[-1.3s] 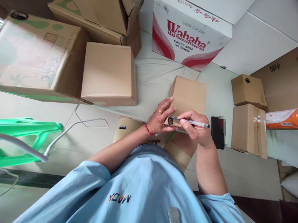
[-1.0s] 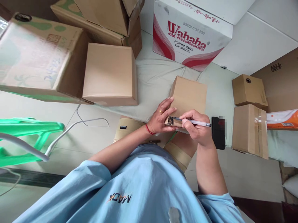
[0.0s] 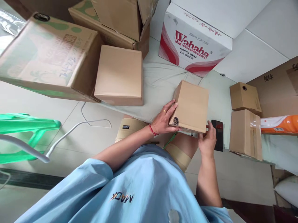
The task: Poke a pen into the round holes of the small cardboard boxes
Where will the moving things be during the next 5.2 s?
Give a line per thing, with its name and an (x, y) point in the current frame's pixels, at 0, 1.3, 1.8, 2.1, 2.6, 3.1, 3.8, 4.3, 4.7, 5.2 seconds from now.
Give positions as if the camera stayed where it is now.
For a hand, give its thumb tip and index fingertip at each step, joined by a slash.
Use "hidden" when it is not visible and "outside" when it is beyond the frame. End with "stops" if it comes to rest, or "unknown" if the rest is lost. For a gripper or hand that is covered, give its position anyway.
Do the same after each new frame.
small brown cardboard box with a corner hole: (190, 108) (191, 107) (191, 107) (190, 105) (190, 108) (190, 108) (190, 110) (187, 104) (216, 99) (230, 85)
black smartphone: (217, 136) (190, 148) (175, 145) (184, 147) (217, 138) (220, 136) stops
left hand: (180, 133)/(177, 103) (179, 130)/(177, 103) (179, 126)/(178, 103) (180, 130)/(178, 103) (179, 133)/(177, 103) (178, 134)/(175, 102) (167, 116)/(175, 103) (160, 108)/(170, 97) (170, 115)/(176, 106) (171, 119)/(171, 118)
right hand: (202, 132)/(208, 122) (175, 155)/(196, 143) (166, 147)/(188, 137) (175, 146)/(197, 138) (208, 139)/(220, 140) (211, 130)/(203, 127) (195, 130)/(194, 128) (195, 124)/(194, 123) (233, 116)/(227, 112) (215, 104)/(215, 105)

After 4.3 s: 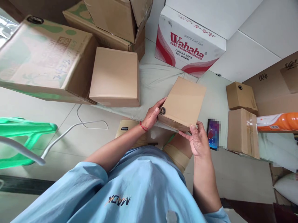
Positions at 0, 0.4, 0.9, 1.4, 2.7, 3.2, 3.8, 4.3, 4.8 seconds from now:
small brown cardboard box with a corner hole: (183, 104) (213, 98) (225, 85) stops
plain tan taped cardboard box with a corner hole: (115, 77) (115, 77) (115, 77) (115, 77) (155, 109) (161, 110) (167, 120) (180, 122) (170, 123)
left hand: (156, 108)/(166, 98) (166, 116)/(173, 106) (168, 119)/(168, 118) (95, 109)/(89, 102) unknown
right hand: (191, 124)/(191, 123) (229, 115)/(223, 111) (212, 103)/(212, 104) (169, 103)/(167, 103) (171, 140)/(175, 121) (174, 152)/(175, 138) (178, 157)/(185, 139) (197, 138)/(206, 125) (191, 159)/(206, 128)

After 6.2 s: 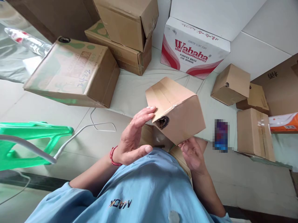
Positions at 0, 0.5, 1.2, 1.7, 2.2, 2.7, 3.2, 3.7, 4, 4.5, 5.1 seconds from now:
black and white pen: (192, 120) (192, 120) (195, 127) (220, 138) (195, 128) (218, 194) (204, 190) outside outside outside outside
plain tan taped cardboard box with a corner hole: (176, 110) (182, 101) (181, 99) (181, 99) (180, 103) (189, 167) (179, 164) (181, 163) (185, 162) (191, 162) (191, 160)
left hand: (151, 152)/(152, 116) (174, 121)/(170, 98) (169, 128)/(162, 110) (173, 130)/(162, 102) (174, 130)/(168, 106) (173, 195)/(167, 160) (171, 171)/(164, 141) (174, 170)/(166, 137) (178, 172)/(171, 141) (183, 172)/(179, 141) (183, 171)/(177, 141)
right hand: (185, 145)/(180, 134) (176, 141)/(172, 138) (193, 125)/(194, 126) (221, 137)/(217, 130) (186, 127)/(191, 122) (204, 179)/(206, 172) (192, 179)/(195, 173) outside/(239, 216) (190, 191)/(192, 193) (196, 186)/(198, 188) (190, 184)/(189, 188)

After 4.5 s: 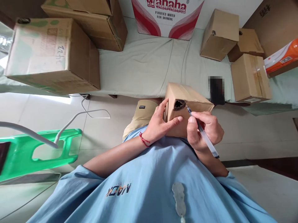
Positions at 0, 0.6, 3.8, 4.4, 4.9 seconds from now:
black smartphone: (217, 90) (217, 90) (213, 108) (210, 102) (207, 102)
plain tan taped cardboard box with a corner hole: (187, 110) (187, 109) (185, 98) (180, 87) (178, 87)
left hand: (181, 119)/(173, 98) (181, 118)/(171, 99) (185, 100)/(174, 86) (185, 124)/(193, 118) (183, 123)/(192, 119)
right hand: (191, 118)/(191, 115) (186, 119)/(184, 119) (195, 124)/(220, 104) (187, 117)/(220, 100) (185, 117)/(218, 99)

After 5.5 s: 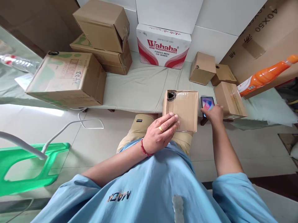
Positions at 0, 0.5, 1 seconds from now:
black smartphone: (207, 105) (200, 106) (200, 106)
plain tan taped cardboard box with a corner hole: (181, 111) (160, 105) (153, 110)
left hand: (173, 132)/(183, 124) (158, 129)/(158, 120) unknown
right hand: (201, 109)/(212, 106) (192, 114)/(192, 115) (181, 102)/(171, 107)

